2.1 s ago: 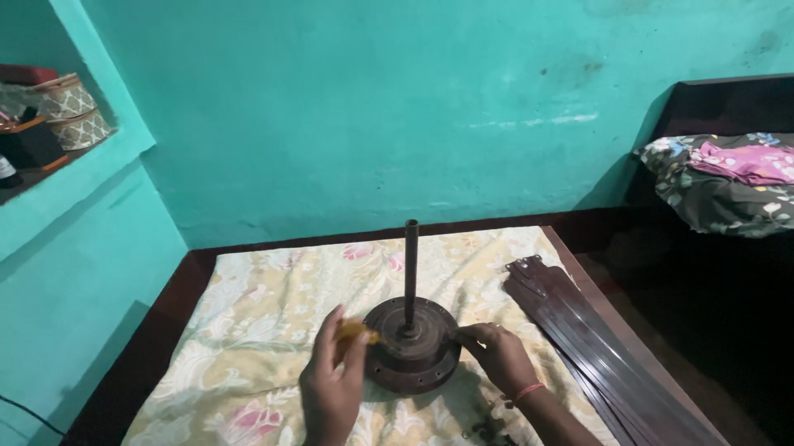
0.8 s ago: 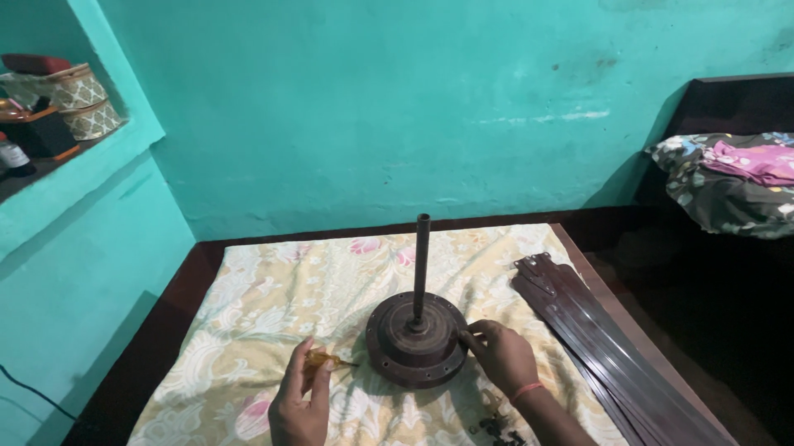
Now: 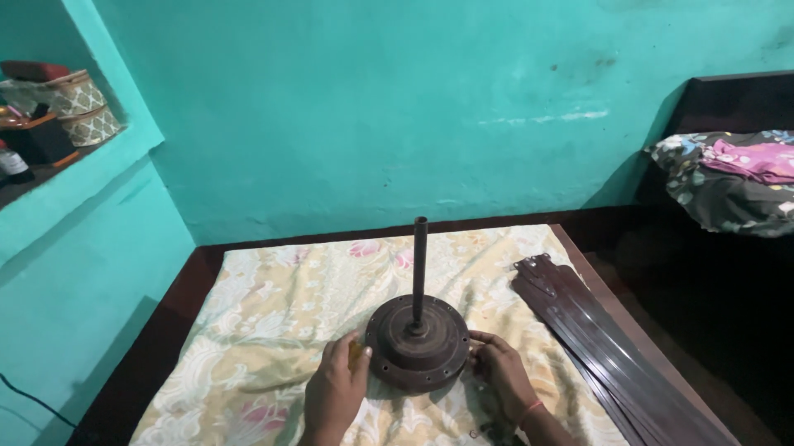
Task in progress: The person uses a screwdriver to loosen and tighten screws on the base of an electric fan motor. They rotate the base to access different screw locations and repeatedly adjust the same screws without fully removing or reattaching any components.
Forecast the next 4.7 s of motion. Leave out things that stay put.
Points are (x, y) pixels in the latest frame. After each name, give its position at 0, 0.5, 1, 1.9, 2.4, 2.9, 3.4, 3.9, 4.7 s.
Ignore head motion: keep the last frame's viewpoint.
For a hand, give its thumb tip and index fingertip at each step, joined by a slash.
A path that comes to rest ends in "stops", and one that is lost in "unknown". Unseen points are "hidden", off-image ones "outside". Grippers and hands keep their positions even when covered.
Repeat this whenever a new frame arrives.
yellow-handled screwdriver: (355, 354) (335, 376) (331, 368) (321, 393) stops
left hand: (366, 353)/(354, 335) (339, 389)/(334, 358) (340, 375)/(330, 348) (417, 391)/(367, 323) (416, 388)/(360, 331) (417, 373)/(363, 329) (414, 375)/(369, 321) (414, 383)/(357, 324) (417, 378)/(361, 319)
right hand: (482, 348)/(468, 337) (488, 379)/(481, 364) (468, 371)/(476, 334) (450, 381)/(458, 320) (450, 385)/(465, 316) (449, 369)/(465, 312) (442, 371)/(461, 311) (441, 379)/(463, 312) (439, 380)/(462, 307)

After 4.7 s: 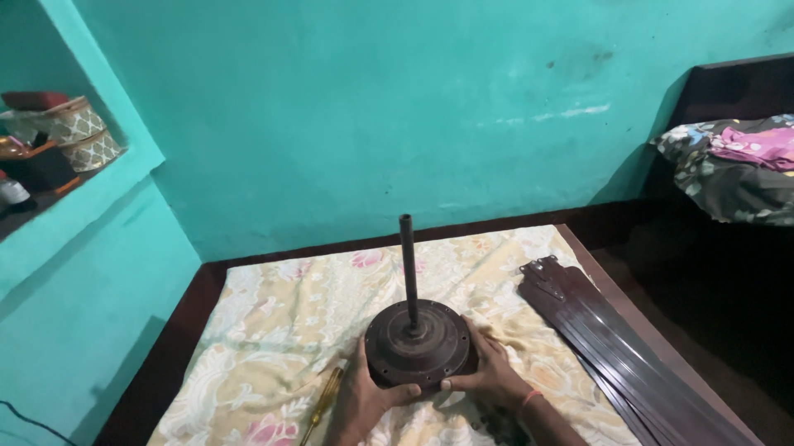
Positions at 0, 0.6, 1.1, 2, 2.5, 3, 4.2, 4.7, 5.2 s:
left hand: (420, 388)/(363, 331) (414, 367)/(375, 331) (410, 348)/(377, 331) (407, 354)/(375, 331) (408, 362)/(375, 330) (410, 360)/(375, 331) (413, 355)/(382, 333) (413, 361)/(377, 334) (413, 369)/(377, 335)
right hand: (444, 390)/(465, 314) (444, 369)/(464, 315) (445, 359)/(463, 307) (443, 363)/(462, 310) (445, 369)/(463, 311) (445, 368)/(462, 310) (446, 366)/(465, 314) (446, 371)/(465, 315) (445, 377)/(463, 317)

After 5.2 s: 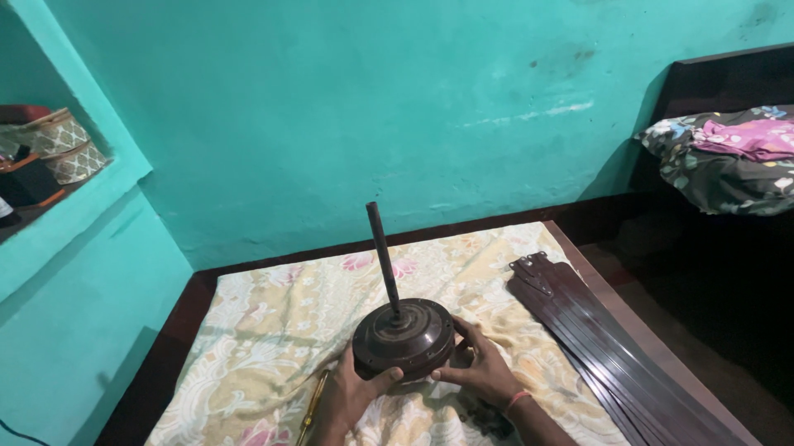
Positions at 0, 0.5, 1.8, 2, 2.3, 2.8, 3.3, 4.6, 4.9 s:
left hand: (402, 371)/(367, 339) (405, 380)/(361, 337) (406, 377)/(348, 340) stops
right hand: (435, 377)/(452, 317) (434, 383)/(452, 318) (487, 369)/(478, 359) (481, 383)/(472, 373) (477, 380)/(472, 372) (452, 328)/(453, 323) (454, 329)/(453, 324) (446, 330)/(453, 325) (454, 334)/(453, 333)

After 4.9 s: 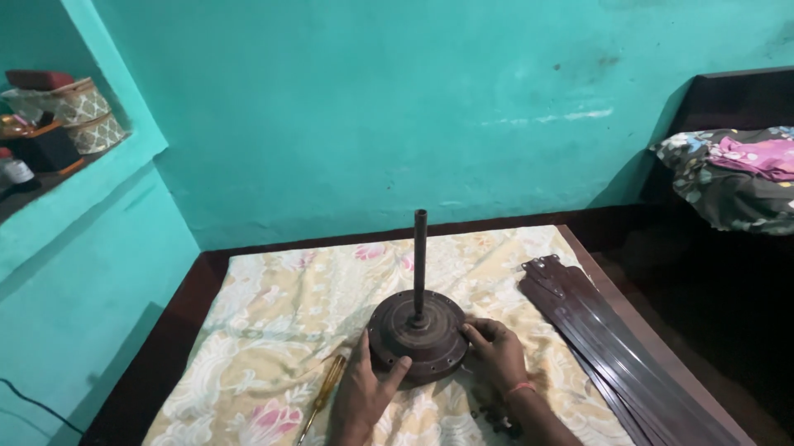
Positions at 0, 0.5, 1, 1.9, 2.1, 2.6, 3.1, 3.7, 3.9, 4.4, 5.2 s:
left hand: (408, 359)/(362, 330) (406, 356)/(363, 329) (405, 355)/(363, 326) (405, 358)/(362, 330) (420, 375)/(361, 328) stops
right hand: (466, 328)/(464, 327) (486, 324)/(476, 321) (468, 328)/(467, 320) (467, 331)/(467, 326) (466, 329)/(468, 323) (466, 329)/(469, 324) (473, 324)/(474, 320) (463, 349)/(465, 322) (455, 369)/(468, 320) stops

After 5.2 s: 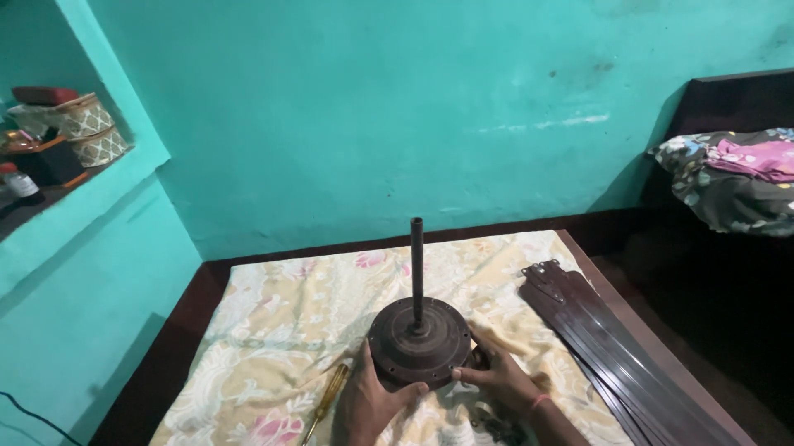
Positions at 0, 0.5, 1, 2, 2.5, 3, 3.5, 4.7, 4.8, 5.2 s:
right hand: (456, 374)/(466, 325) (491, 332)/(489, 317) (474, 332)/(472, 322) (470, 338)/(466, 327) (469, 338)/(462, 326) (468, 336)/(463, 329) (469, 340)/(466, 330) stops

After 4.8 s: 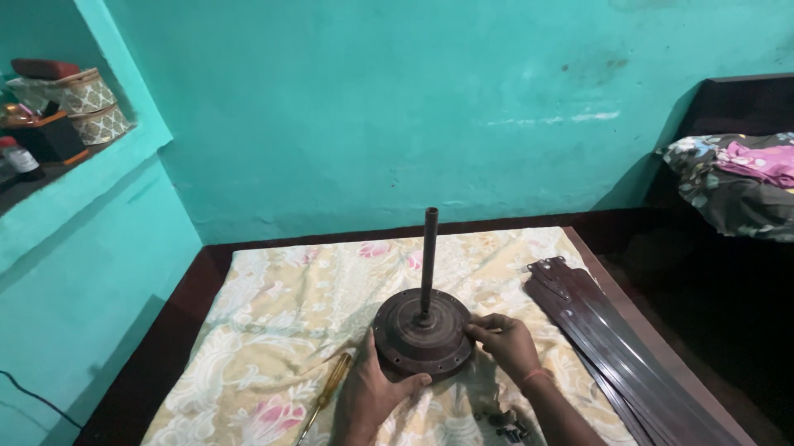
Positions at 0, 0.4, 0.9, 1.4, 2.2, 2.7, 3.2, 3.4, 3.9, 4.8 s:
right hand: (471, 329)/(472, 327) (470, 327)/(471, 325) (480, 320)/(472, 320) (475, 321)/(470, 323) (477, 329)/(478, 323) (474, 327)/(473, 327) (474, 327)/(473, 322) (480, 318)/(475, 317) (491, 323)/(487, 320) (486, 326)/(485, 326)

